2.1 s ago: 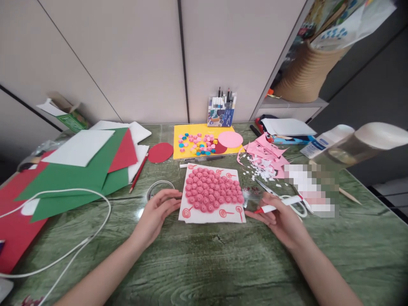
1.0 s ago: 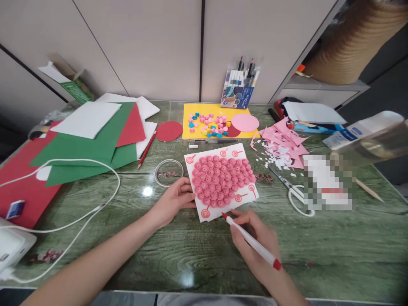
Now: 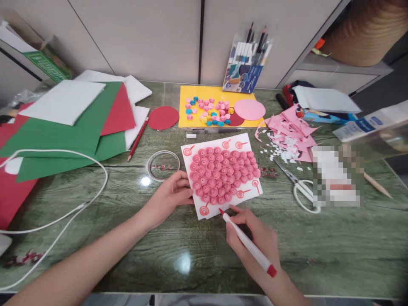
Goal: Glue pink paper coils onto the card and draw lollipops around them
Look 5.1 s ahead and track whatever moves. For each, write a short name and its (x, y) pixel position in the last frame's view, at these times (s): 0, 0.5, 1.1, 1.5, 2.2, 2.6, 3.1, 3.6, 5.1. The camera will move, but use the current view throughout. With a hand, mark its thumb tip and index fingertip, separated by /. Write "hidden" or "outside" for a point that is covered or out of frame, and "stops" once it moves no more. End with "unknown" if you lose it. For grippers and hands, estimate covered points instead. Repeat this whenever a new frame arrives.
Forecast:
red marker with white barrel: (247, 241) (247, 241) (246, 238) (248, 242) (246, 239) (245, 237) (249, 238) (250, 241) (258, 243)
right hand: (232, 225)/(232, 228) (232, 225)/(232, 229) (231, 223)/(230, 225) (232, 223)/(233, 226) (230, 225)/(230, 227) (230, 222)/(231, 221) (233, 222)/(235, 222) (235, 224)/(235, 227) (240, 222)/(240, 226)

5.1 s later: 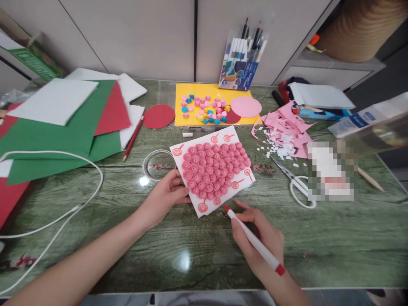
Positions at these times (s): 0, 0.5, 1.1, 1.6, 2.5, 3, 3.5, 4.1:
red marker with white barrel: (254, 240) (247, 236) (247, 232) (246, 230) (250, 232) (246, 231) (253, 231) outside
right hand: (236, 219)/(237, 223) (233, 219)/(233, 222) (232, 219)/(233, 217) (232, 217)/(232, 215) (235, 217)/(236, 214) (232, 218)/(232, 217) (238, 218)/(238, 216) outside

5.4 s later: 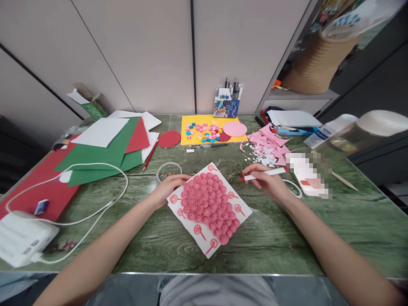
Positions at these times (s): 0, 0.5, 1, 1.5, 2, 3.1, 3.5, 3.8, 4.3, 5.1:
red marker with white barrel: (264, 174) (253, 188) (251, 189) (251, 190) (251, 190) (249, 191) (250, 191) (253, 192) (250, 194) (254, 187)
right hand: (251, 173)/(244, 174) (235, 184)/(244, 189) (234, 186)/(243, 191) (234, 186)/(243, 192) (235, 185)/(243, 192) (234, 186)/(243, 193) (234, 186)/(243, 192) (236, 185)/(245, 194) (234, 188)/(244, 195) (236, 182)/(243, 185)

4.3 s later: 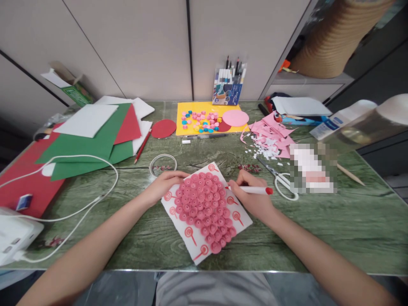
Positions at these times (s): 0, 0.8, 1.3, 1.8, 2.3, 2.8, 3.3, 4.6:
red marker with white barrel: (250, 190) (255, 182) (271, 172) (261, 191) (257, 191) stops
left hand: (184, 182)/(191, 178) (185, 179)/(190, 171) (179, 165)/(192, 172) (182, 170)/(190, 171) (183, 174)/(189, 172) stops
right hand: (233, 183)/(243, 191) (235, 177)/(242, 180) (251, 169)/(257, 176) (240, 187)/(254, 195) (238, 186)/(250, 194) (238, 186)/(249, 194) stops

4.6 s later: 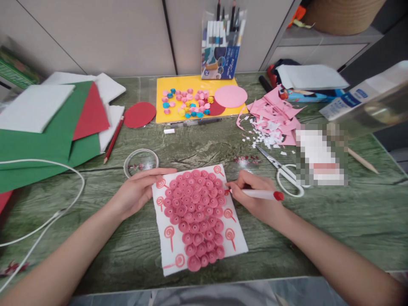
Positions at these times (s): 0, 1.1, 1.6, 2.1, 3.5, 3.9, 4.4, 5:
white card with pink paper coils: (198, 218) (198, 217) (198, 216) (199, 208) (197, 211) (198, 212) (198, 212) (195, 216)
red marker with white barrel: (255, 194) (257, 195) (274, 178) (293, 184) (275, 249) (284, 255) (280, 253) (293, 259)
right hand: (232, 185)/(247, 194) (235, 190)/(249, 199) (244, 172)/(260, 183) (256, 173)/(271, 187) (252, 227)/(257, 221) (255, 232)/(261, 247) (253, 228)/(259, 244) (267, 229)/(280, 226)

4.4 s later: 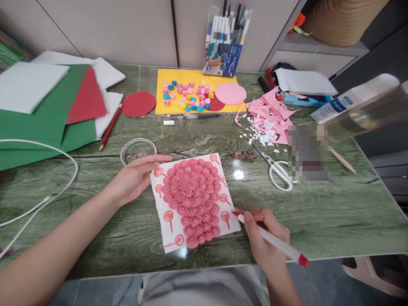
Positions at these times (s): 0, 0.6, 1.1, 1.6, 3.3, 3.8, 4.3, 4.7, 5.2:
white card with pink paper coils: (194, 201) (191, 204) (185, 204) (188, 213) (61, 56) (52, 60) (43, 63) (35, 63) (35, 63)
red marker with white barrel: (269, 237) (280, 241) (278, 233) (267, 227) (301, 231) (294, 228) (285, 231) (255, 206) (276, 136)
left hand: (161, 165)/(170, 159) (158, 166)/(166, 161) (152, 165)/(161, 158) (151, 165)/(158, 155) (33, 70)/(53, 73) unknown
right hand: (245, 216)/(250, 230) (259, 215)/(270, 213) (257, 211)/(269, 205) (245, 219)/(242, 212) (290, 224)/(286, 205) (281, 218)/(279, 201) (267, 218)/(270, 203) (257, 214)/(244, 198) (271, 144)/(275, 127)

